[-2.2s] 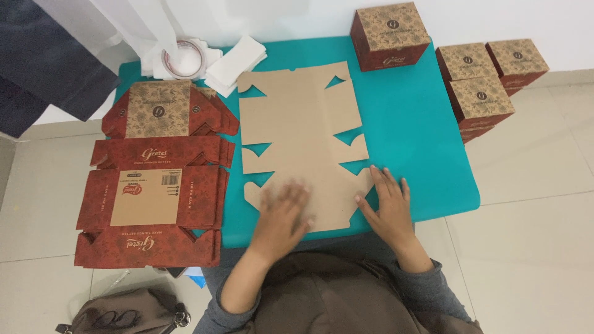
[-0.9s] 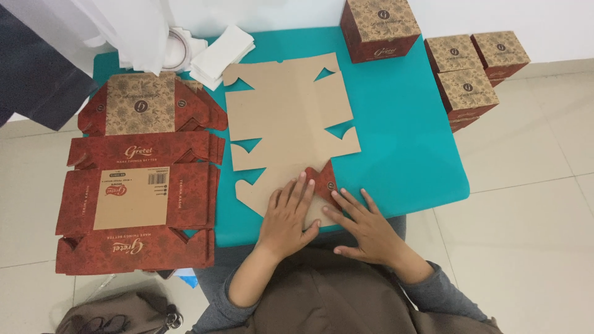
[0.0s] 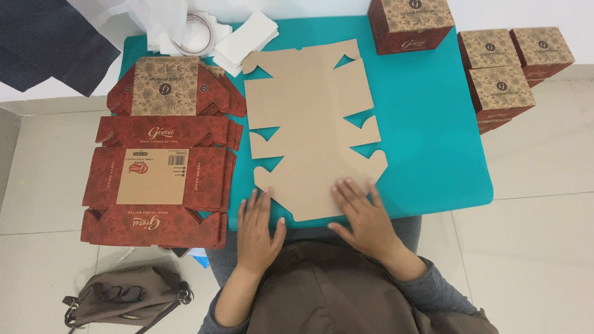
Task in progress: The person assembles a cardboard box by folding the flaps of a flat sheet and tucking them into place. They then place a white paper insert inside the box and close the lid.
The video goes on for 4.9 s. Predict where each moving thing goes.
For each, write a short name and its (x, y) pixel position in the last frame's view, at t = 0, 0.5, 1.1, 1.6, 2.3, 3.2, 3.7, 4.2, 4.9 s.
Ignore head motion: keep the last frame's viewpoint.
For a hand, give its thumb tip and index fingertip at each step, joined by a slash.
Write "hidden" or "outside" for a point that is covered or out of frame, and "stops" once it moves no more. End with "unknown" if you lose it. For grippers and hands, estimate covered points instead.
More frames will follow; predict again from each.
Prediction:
red and brown cardboard box blank: (314, 130) (312, 130) (313, 129) (311, 122) (312, 123) (374, 135) (348, 134) (337, 135) (318, 147)
left hand: (282, 219)/(269, 190) (303, 222)/(307, 191) (296, 181)/(286, 149) (305, 222)/(315, 203) (301, 218)/(299, 190) (331, 193)/(334, 176) (329, 206)/(329, 186) (329, 197)/(327, 187) (335, 191)/(338, 165)
right hand: (328, 224)/(331, 190) (309, 250)/(299, 215) (318, 233)/(307, 212) (325, 201)/(324, 193) (341, 221)/(345, 188) (481, 140)/(466, 138) (439, 119)/(447, 81) (412, 146)/(426, 107) (343, 194)/(341, 171)

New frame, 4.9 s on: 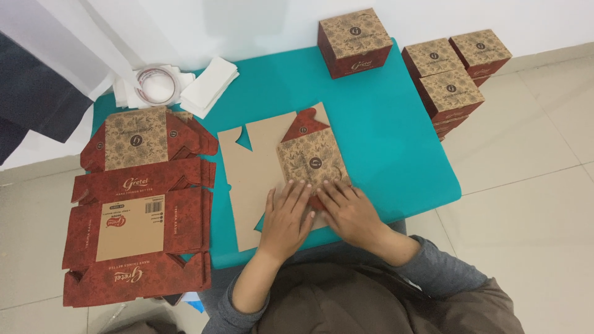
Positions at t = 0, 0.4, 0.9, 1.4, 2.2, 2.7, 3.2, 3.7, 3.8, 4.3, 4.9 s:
red and brown cardboard box blank: (290, 172) (287, 172) (286, 176) (279, 176) (310, 164) (263, 181) (265, 176) (267, 178) stops
left hand: (312, 211)/(311, 186) (314, 216)/(313, 191) (314, 217)/(312, 191) (298, 213)/(280, 178) (272, 219)/(268, 201) (242, 226)/(209, 206) (287, 224)/(283, 205) (286, 223)/(281, 204) (285, 224)/(280, 204) (233, 231)/(207, 218) (235, 234)/(217, 216)
right hand: (321, 213)/(316, 191) (334, 204)/(326, 173) (324, 192)/(323, 151) (308, 216)/(319, 179) (385, 165)/(377, 165) (272, 239)/(265, 209) (309, 213)/(297, 183) (300, 208)/(294, 168) (305, 230)/(297, 189) (261, 245)/(252, 215) (281, 238)/(270, 219)

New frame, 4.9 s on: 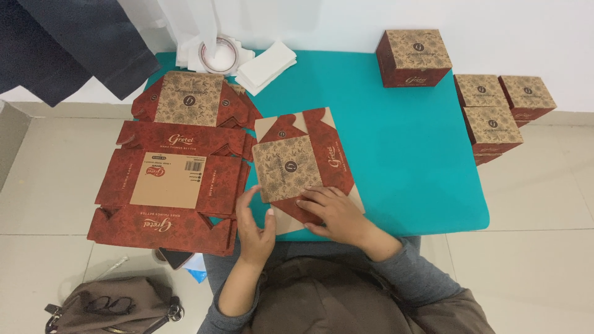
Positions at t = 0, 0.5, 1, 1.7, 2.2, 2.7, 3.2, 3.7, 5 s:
red and brown cardboard box blank: (304, 167) (325, 175) (325, 173) (351, 142) (331, 158) (329, 155) (322, 154) (320, 155) (312, 154)
left hand: (267, 210)/(255, 188) (287, 181)/(279, 158) (279, 181)/(278, 158) (282, 184)/(276, 163) (277, 206)/(264, 181) (309, 196)/(303, 164) (319, 206)/(315, 179) (286, 198)/(264, 168) (265, 185)/(261, 172)
right hand: (306, 225)/(299, 204) (359, 222)/(345, 208) (344, 218)/(342, 197) (421, 107)/(418, 100) (389, 149)/(395, 129) (368, 198)/(377, 166) (333, 190)/(342, 161) (364, 193)/(375, 164) (372, 199)/(367, 199)

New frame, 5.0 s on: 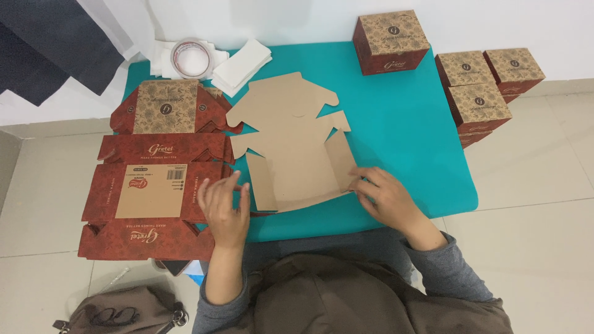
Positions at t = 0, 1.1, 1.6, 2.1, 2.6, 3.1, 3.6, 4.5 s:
red and brown cardboard box blank: (292, 148) (295, 144) (294, 143) (297, 144) (297, 144) (298, 144) (295, 142) (315, 144)
left hand: (246, 185)/(240, 172) (296, 195)/(291, 177) (311, 184)/(313, 154) (314, 184)/(315, 154) (320, 183)/(318, 157) (313, 182)/(314, 152) (314, 181)/(310, 150) (267, 195)/(280, 165)
right hand: (357, 188)/(351, 189) (330, 208)/(322, 211) (328, 199)/(323, 204) (324, 192)/(319, 195) (326, 199)/(324, 198) (323, 201)/(323, 206) (323, 190)/(317, 188) (388, 166)/(385, 166)

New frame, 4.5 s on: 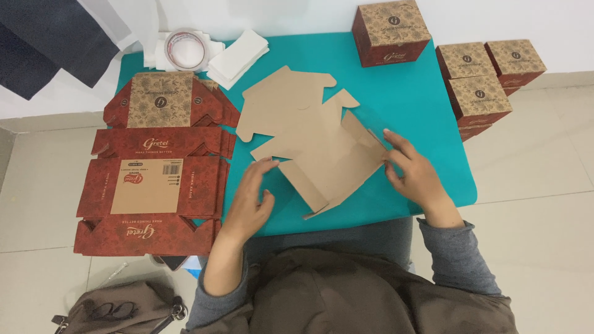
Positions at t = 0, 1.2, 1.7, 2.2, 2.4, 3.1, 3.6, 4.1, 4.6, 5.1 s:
red and brown cardboard box blank: (314, 139) (316, 138) (311, 138) (312, 140) (315, 140) (296, 131) (320, 132) (314, 134) (306, 133) (305, 132)
left hand: (265, 192)/(278, 161) (325, 185)/(322, 151) (320, 185)/(317, 151) (313, 178)/(310, 155) (326, 213)/(324, 199) (273, 185)/(275, 176) (275, 175)/(287, 167) (279, 175)/(289, 167) stops
right hand: (388, 162)/(385, 162) (345, 194)/(343, 186) (346, 194)/(340, 180) (387, 164)/(383, 162) (383, 177)/(381, 177) (340, 182)/(333, 163) (348, 179)/(344, 177) (318, 165)/(316, 162) (308, 167)/(296, 162) (308, 169)/(302, 167)

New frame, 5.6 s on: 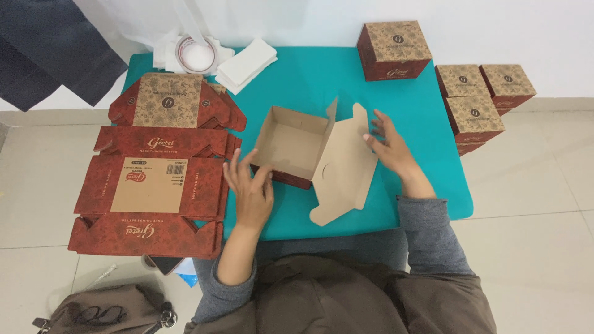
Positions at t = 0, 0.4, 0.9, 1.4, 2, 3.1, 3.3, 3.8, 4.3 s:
red and brown cardboard box blank: (320, 156) (332, 164) (294, 157) (295, 144) (291, 146) (316, 161) (314, 164) (318, 154) (319, 156)
left hand: (266, 174)/(273, 170) (275, 209)/(262, 186) (259, 216)/(247, 197) (324, 195)/(325, 187) (307, 176)/(301, 178) (284, 182)/(294, 182) (271, 180)/(288, 171) (286, 178)/(281, 151) (281, 174)/(292, 145)
right hand: (365, 137)/(375, 114) (385, 161)/(398, 145) (341, 226)/(335, 216) (350, 161)/(350, 160) (340, 173)/(338, 173) (342, 202)/(344, 187) (340, 207)/(344, 179) (368, 132)/(367, 126) (355, 139)/(360, 110)

